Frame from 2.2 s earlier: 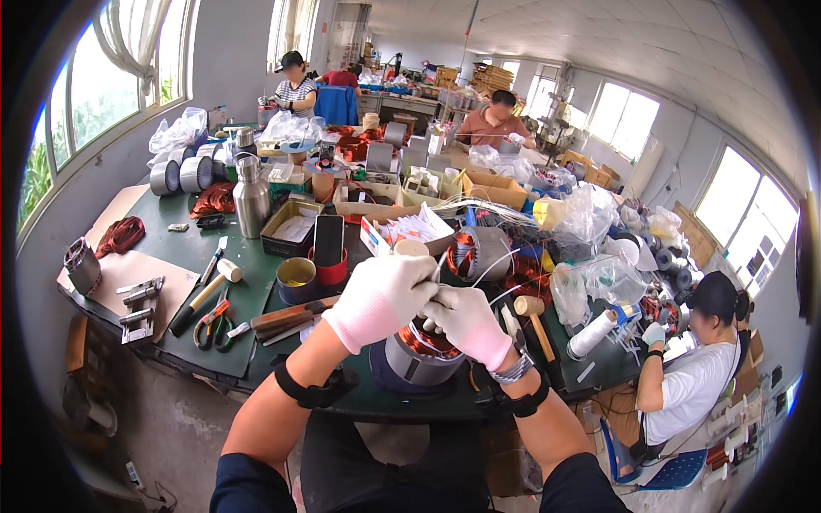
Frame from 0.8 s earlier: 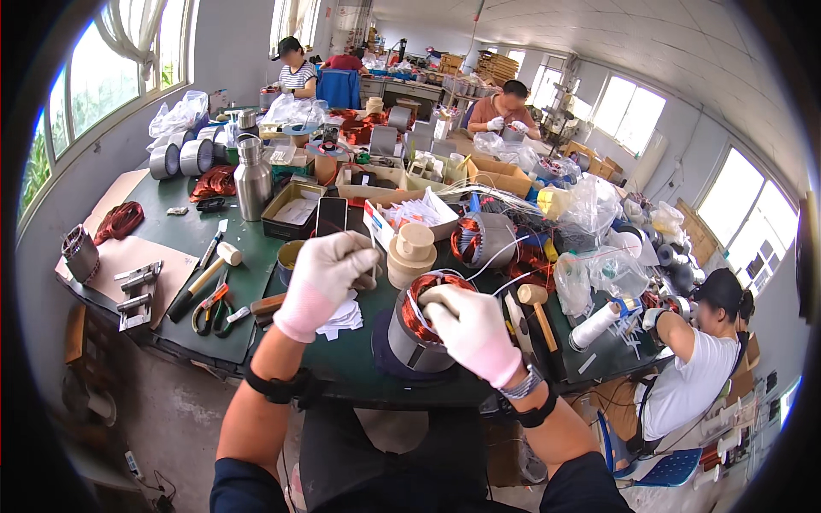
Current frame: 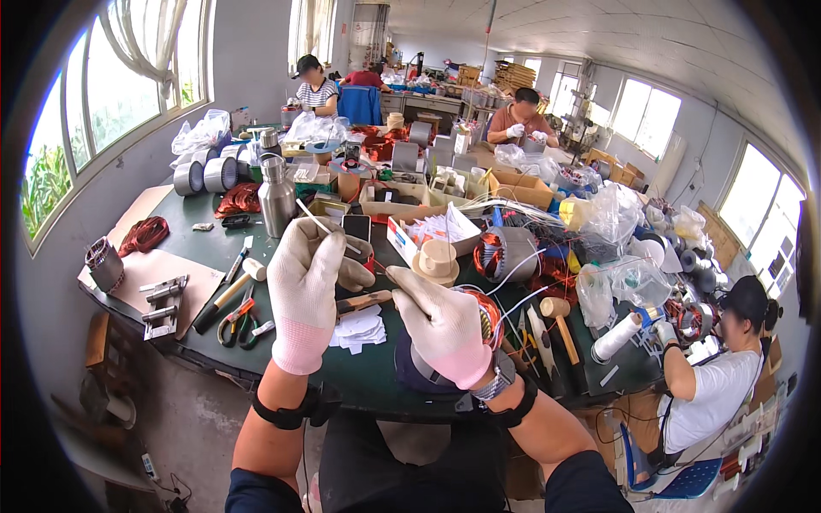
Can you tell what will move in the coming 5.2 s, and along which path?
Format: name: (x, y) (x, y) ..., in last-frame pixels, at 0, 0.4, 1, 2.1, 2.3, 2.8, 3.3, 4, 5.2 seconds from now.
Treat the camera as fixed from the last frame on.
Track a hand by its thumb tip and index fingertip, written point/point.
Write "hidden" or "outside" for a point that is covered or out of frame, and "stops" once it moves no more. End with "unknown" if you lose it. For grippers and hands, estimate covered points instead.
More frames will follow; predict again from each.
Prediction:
white thread spool: (617, 337) (617, 337) (617, 337) (617, 337) (617, 335) (622, 337) (646, 325) (615, 338) (615, 338)
length of white lacing cord: hidden hidden hidden hidden hidden hidden (593, 357) (581, 378) (636, 368)
thin white insulation sleeve: (316, 219) (321, 217) (416, 297) (373, 300) (373, 300) (373, 300) hidden hidden hidden
left hand: (332, 231)/(341, 234) (338, 238)/(342, 239) (412, 310)/(411, 303) (364, 370)/(364, 367) (362, 371)/(360, 368) (445, 417)/(461, 405) (537, 393)/(531, 398) (525, 387)/(524, 396) (629, 94)/(638, 97)
right hand: (400, 296)/(395, 269) (400, 298)/(393, 271) (449, 322)/(451, 296) (585, 361)/(590, 351) (631, 321)/(643, 308) (636, 341)/(647, 314) (664, 344)/(683, 315) (624, 337)/(636, 324) outside

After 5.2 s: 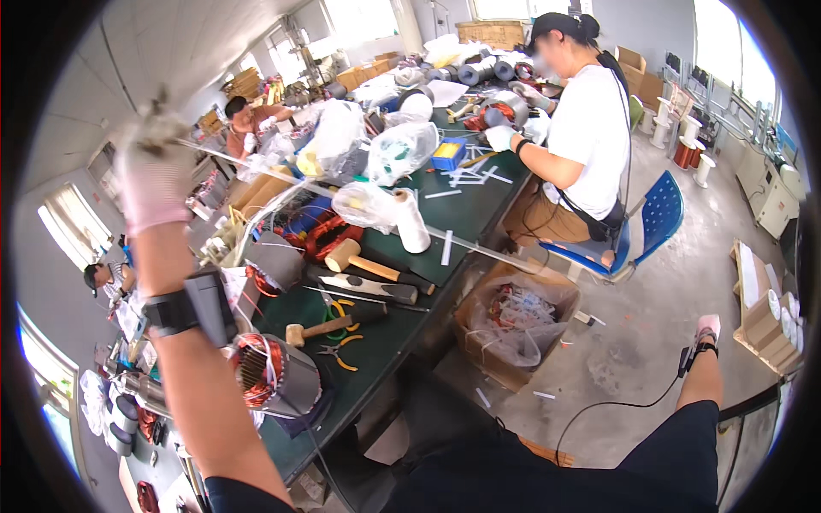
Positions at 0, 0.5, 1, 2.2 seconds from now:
green and yellow scissors: (335, 309) (335, 309) (335, 309) (362, 322)
length of white lacing cord: (436, 233) (444, 480) hidden (310, 377)
right hand: (701, 322)/(700, 323) (691, 347)/(690, 348) (400, 344)/(400, 338) (371, 333)/(367, 317)

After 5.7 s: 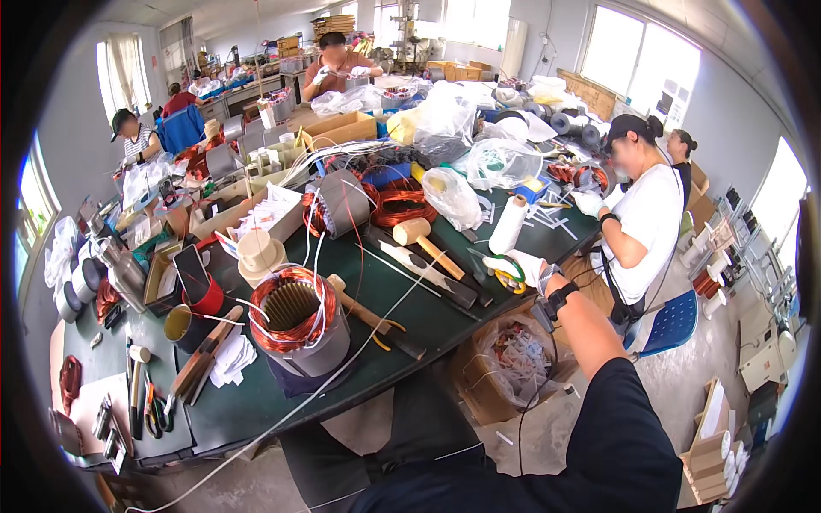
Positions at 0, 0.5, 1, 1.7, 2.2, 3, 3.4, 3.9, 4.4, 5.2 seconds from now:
length of white lacing cord: hidden (345, 485) (287, 437) (207, 422) (247, 426) (284, 437) (326, 428) (322, 433) (324, 430) (336, 472)
right hand: (485, 260)/(491, 273) (435, 314)/(431, 307) (415, 388)/(411, 392) (446, 355)/(444, 355) (454, 354)/(454, 356) (356, 406)/(346, 385) (351, 414)/(341, 400) (349, 436)/(341, 443) (393, 433)/(391, 436) (390, 448)/(388, 447)

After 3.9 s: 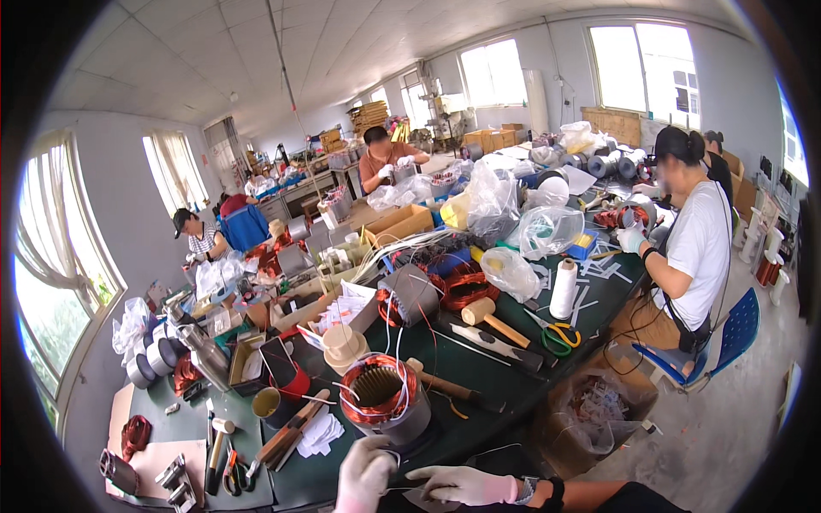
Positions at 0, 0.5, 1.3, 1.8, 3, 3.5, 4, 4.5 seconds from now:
length of white lacing cord: (404, 489) (406, 489) outside (430, 503) (435, 478) (433, 479) (433, 481) (418, 462)
left hand: (386, 456)/(389, 436) (340, 456)/(341, 444) outside outside (426, 485)/(428, 475) (425, 486)/(425, 477) (428, 487)/(426, 475) (345, 484)/(339, 475)
right hand: (429, 491)/(421, 498) (471, 489)/(469, 492) (468, 501)/(466, 502) (475, 493)/(472, 494) (447, 476)/(444, 467) (445, 476)/(441, 467) (440, 482)/(434, 474) (503, 439)/(497, 427)

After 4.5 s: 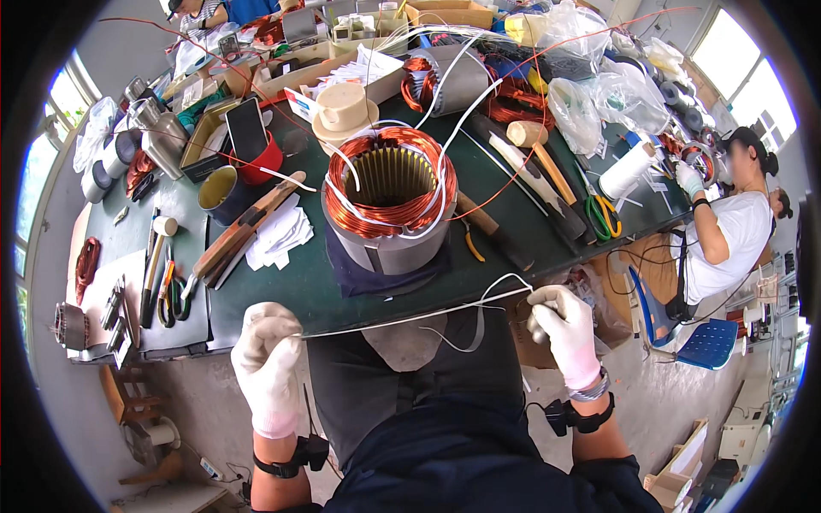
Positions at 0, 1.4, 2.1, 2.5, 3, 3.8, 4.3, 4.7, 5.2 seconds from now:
length of white lacing cord: (417, 317) (401, 249) (401, 260) (410, 247) (415, 249) (425, 390) (426, 348) (414, 310) (429, 339)
left hand: (303, 340)/(296, 321) (380, 194)/(395, 192) (375, 193)/(397, 194) (373, 196)/(377, 192) (339, 327)/(348, 307) (326, 368)/(330, 363) (381, 278)/(367, 278) (429, 388)/(432, 374) (421, 372)/(427, 360)
right hand: (526, 314)/(520, 293) (398, 270)/(407, 255) (406, 258)/(414, 261) (412, 256)/(417, 259) (411, 340)/(416, 290) (586, 334)/(579, 330) outside (427, 352)/(412, 299) (432, 338)/(424, 301)

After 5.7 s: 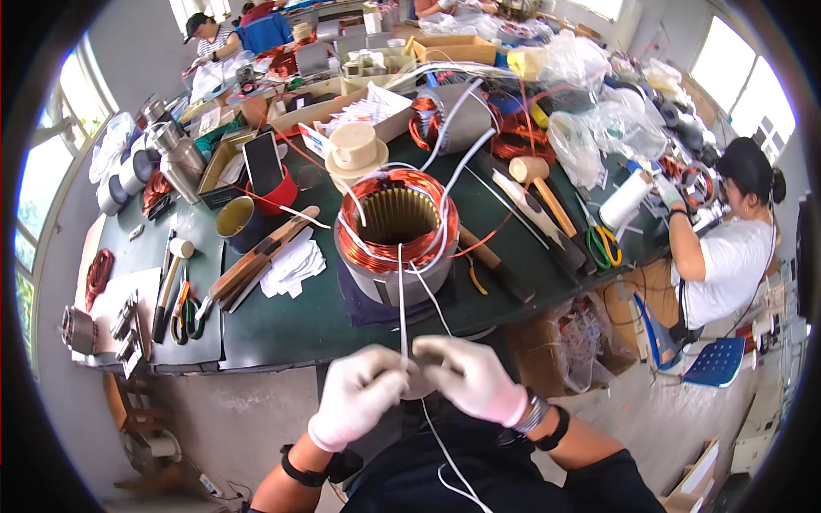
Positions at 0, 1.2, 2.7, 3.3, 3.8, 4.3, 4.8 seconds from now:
length of white lacing cord: (405, 346) (402, 369) (407, 343) (402, 325) (409, 334) (405, 335) (404, 353)
left hand: (396, 372)/(405, 364) (378, 332)/(380, 316) (396, 331)/(408, 328) (392, 340)/(396, 331) (406, 344)/(411, 339) (402, 340)/(409, 350) (402, 360)/(407, 368)
right hand: (421, 376)/(415, 338) (423, 351)/(418, 349) (435, 340)/(419, 350) (411, 347)/(408, 329) (423, 340)/(413, 351) (403, 372)/(416, 361) (409, 385)/(420, 378)

